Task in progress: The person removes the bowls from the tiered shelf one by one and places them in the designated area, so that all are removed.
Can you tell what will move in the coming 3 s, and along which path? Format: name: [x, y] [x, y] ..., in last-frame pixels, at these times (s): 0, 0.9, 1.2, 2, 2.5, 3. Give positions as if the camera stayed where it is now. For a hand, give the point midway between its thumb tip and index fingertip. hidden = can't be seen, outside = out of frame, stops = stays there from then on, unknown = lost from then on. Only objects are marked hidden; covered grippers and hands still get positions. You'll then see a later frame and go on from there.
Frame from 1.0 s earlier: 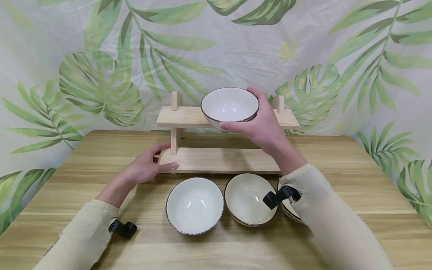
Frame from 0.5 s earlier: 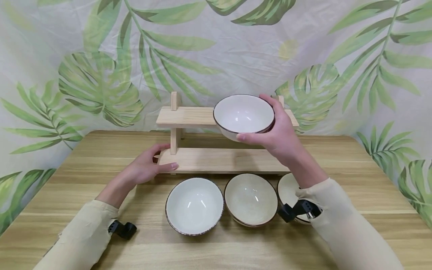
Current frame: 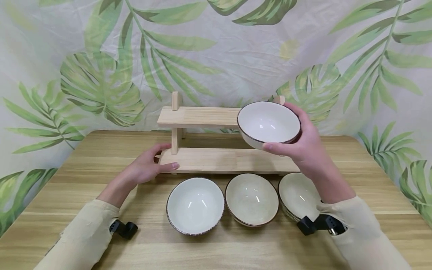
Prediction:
white bowl with dark rim: [269, 125] [314, 144] [324, 152] [348, 173] [347, 180] [345, 183]
right hand: [264, 124] [309, 145] [321, 153] [344, 171] [343, 177] [341, 181]

